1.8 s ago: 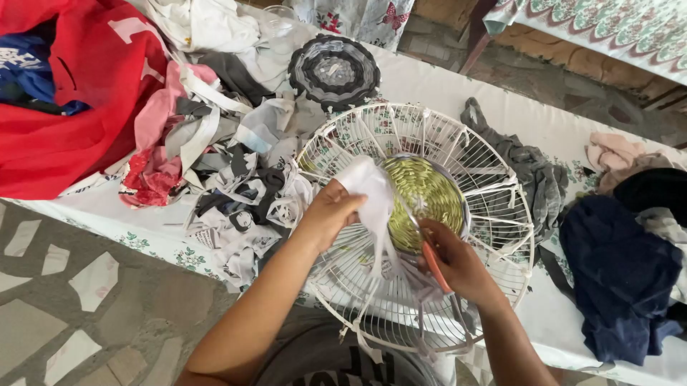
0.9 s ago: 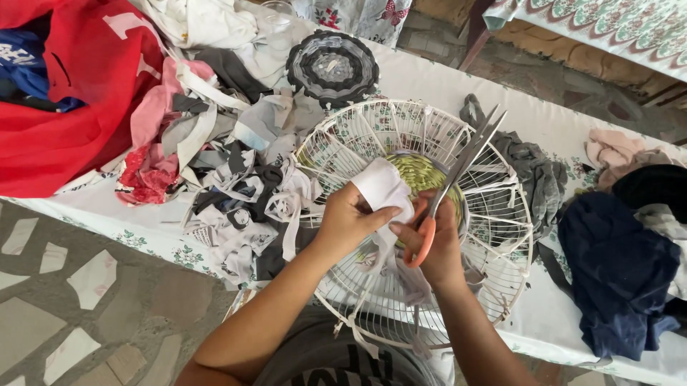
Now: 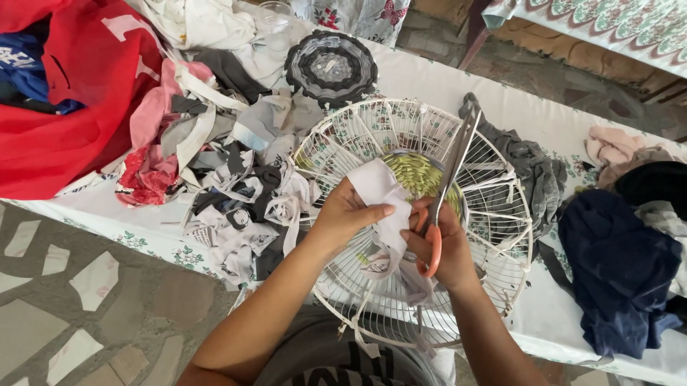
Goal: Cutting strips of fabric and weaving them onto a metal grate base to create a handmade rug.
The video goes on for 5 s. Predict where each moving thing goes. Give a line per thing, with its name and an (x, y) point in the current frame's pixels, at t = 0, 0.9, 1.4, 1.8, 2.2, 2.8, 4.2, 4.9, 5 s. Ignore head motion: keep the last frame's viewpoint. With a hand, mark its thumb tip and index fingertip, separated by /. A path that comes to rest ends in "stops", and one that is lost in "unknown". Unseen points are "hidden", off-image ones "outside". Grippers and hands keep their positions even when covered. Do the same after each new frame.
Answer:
orange-handled scissors: (440, 202) (412, 255) stops
long white fabric strip: (386, 202) (368, 191) (368, 185) (365, 179) (364, 178) (364, 181) (366, 185) (372, 196) (376, 195)
left hand: (391, 214)/(379, 181) (370, 205)/(355, 170) (372, 197)/(355, 161) (376, 191)/(357, 165) (374, 192)/(354, 163) (374, 200)/(354, 166) (377, 207)/(361, 141) (350, 171)/(363, 176) (359, 178)/(367, 174)
right hand: (399, 237)/(414, 206) (393, 283)/(395, 241) (395, 286)/(399, 243) (395, 281)/(399, 246) (396, 281)/(402, 249) (394, 282)/(400, 247) (397, 285)/(400, 250) stops

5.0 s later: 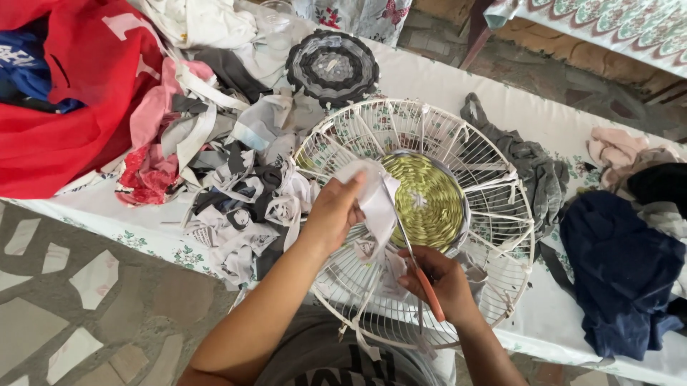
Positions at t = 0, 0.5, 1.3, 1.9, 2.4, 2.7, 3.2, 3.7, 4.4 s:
left hand: (359, 179)/(367, 174) (378, 200)/(370, 181) (354, 170)/(364, 171) (377, 193)/(374, 174) (363, 176)/(363, 168) (371, 179)/(376, 171) (382, 201)/(382, 159) (380, 205)/(376, 152) (368, 199)/(369, 175)

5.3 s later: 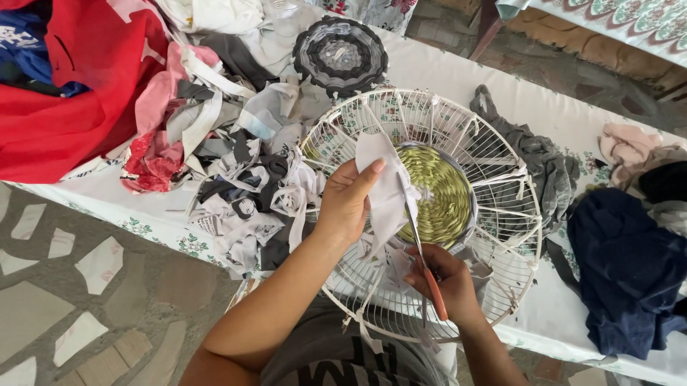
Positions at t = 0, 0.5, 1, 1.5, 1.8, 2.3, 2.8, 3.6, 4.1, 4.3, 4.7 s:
long white fabric strip: (389, 191) (394, 207) (393, 200) (394, 202) (399, 205) (396, 204) (394, 206) (393, 208) (397, 209) (396, 209) (395, 203)
left hand: (377, 169)/(381, 161) (400, 194)/(393, 149) (388, 176)/(389, 167) (387, 170)/(388, 164) (392, 177)/(393, 166) (387, 174)/(388, 162) (388, 182)/(398, 168) (391, 184)/(390, 167) (396, 187)/(392, 165) (393, 186)/(391, 167) (389, 175)/(389, 168)

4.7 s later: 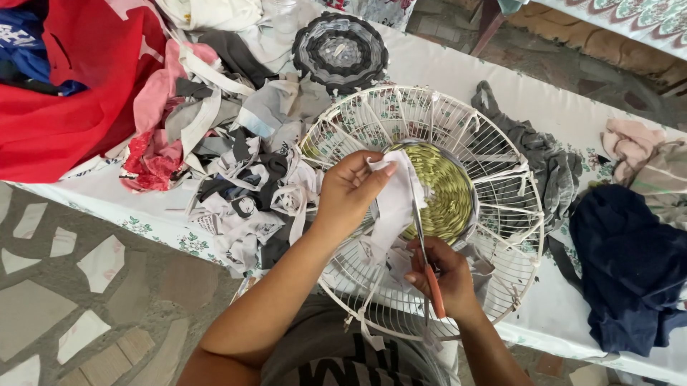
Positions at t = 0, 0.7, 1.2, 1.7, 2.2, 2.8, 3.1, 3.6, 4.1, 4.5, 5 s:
orange-handled scissors: (423, 247) (424, 247) (423, 244) (423, 241) (424, 240) (428, 238) (427, 239) (428, 237) (426, 239) (430, 237) (445, 179)
long white fabric strip: (395, 200) (399, 201) (395, 200) (393, 201) (393, 202) (397, 209) (394, 212) (396, 217) (393, 218) (389, 221) (381, 215)
left hand: (389, 172)/(388, 166) (390, 173)/(393, 166) (396, 172)/(396, 167) (392, 172)/(396, 164) (397, 178)/(396, 168) (407, 186)/(403, 179) (407, 193)/(400, 184) (408, 204)/(413, 193) (402, 201)/(409, 187) (407, 201)/(406, 196) (399, 187)/(393, 182)
right hand: (403, 280)/(409, 247) (404, 276)/(409, 248) (404, 275)/(411, 245) (403, 271)/(413, 240) (405, 273)/(412, 242) (407, 272)/(413, 243) (408, 274)/(413, 247) (413, 279)/(406, 244) (413, 277)/(410, 245) (417, 267)/(415, 251) (450, 216)/(457, 193)

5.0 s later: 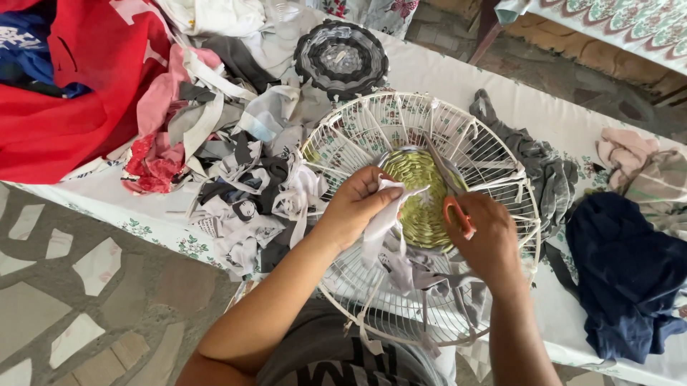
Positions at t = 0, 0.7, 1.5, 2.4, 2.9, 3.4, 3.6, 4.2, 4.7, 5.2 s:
long white fabric strip: (383, 219) (372, 214) (408, 225) (406, 232) (377, 215) (339, 165) (324, 158) (333, 181) (419, 226) (415, 235)
left hand: (401, 192)/(395, 187) (379, 188)/(379, 178) (410, 239)/(409, 238) (392, 224)/(398, 224) (359, 195)/(373, 197) (294, 154)/(296, 142) (281, 150)/(281, 136) (304, 143)/(315, 139) (423, 249)/(423, 233) (404, 242)/(396, 228)
right hand: (450, 222)/(457, 198) (548, 170)/(526, 164) (416, 187)/(419, 199) (433, 220)/(424, 214) (423, 238)/(420, 227) (457, 221)/(449, 208) (480, 214)/(466, 195) (487, 210)/(475, 186) (461, 220)/(463, 167) (458, 222)/(455, 206)

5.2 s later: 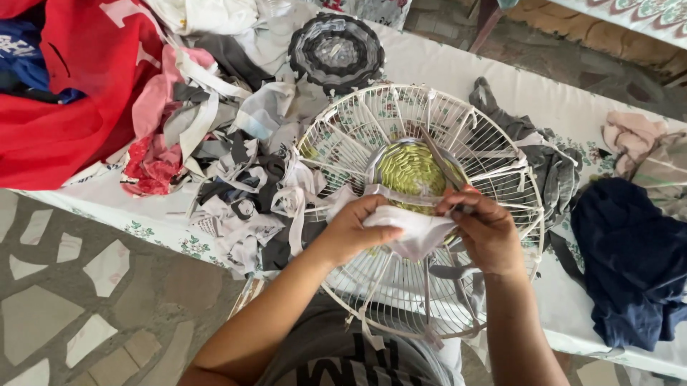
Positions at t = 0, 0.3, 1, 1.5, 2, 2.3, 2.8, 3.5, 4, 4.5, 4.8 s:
orange-handled scissors: (444, 169) (444, 169) (444, 169) (444, 169) (444, 169) (444, 169) (451, 180) (449, 244) (432, 243) stops
long white fabric strip: (413, 228) (400, 242) (401, 247) (404, 238) (416, 231) (415, 220) (395, 195) (380, 170) (382, 167) stops
left hand: (401, 235)/(393, 222) (400, 233)/(411, 208) (407, 223)/(410, 190) (393, 212)/(400, 202) (394, 201)/(376, 247) (409, 226)/(413, 227) (393, 192)/(395, 184) (380, 195)/(376, 163) (372, 165)/(373, 153) (374, 167)/(375, 155) (378, 173)/(380, 149)
right hand: (457, 214)/(453, 197) (443, 238)/(438, 213) (415, 254)/(419, 237) (413, 265)/(412, 239) (435, 236)/(423, 220) (429, 230)/(418, 223) (450, 215)/(462, 196) (449, 295)/(440, 252) (433, 294)/(427, 252) (427, 289)/(421, 244) (425, 287)/(421, 244)

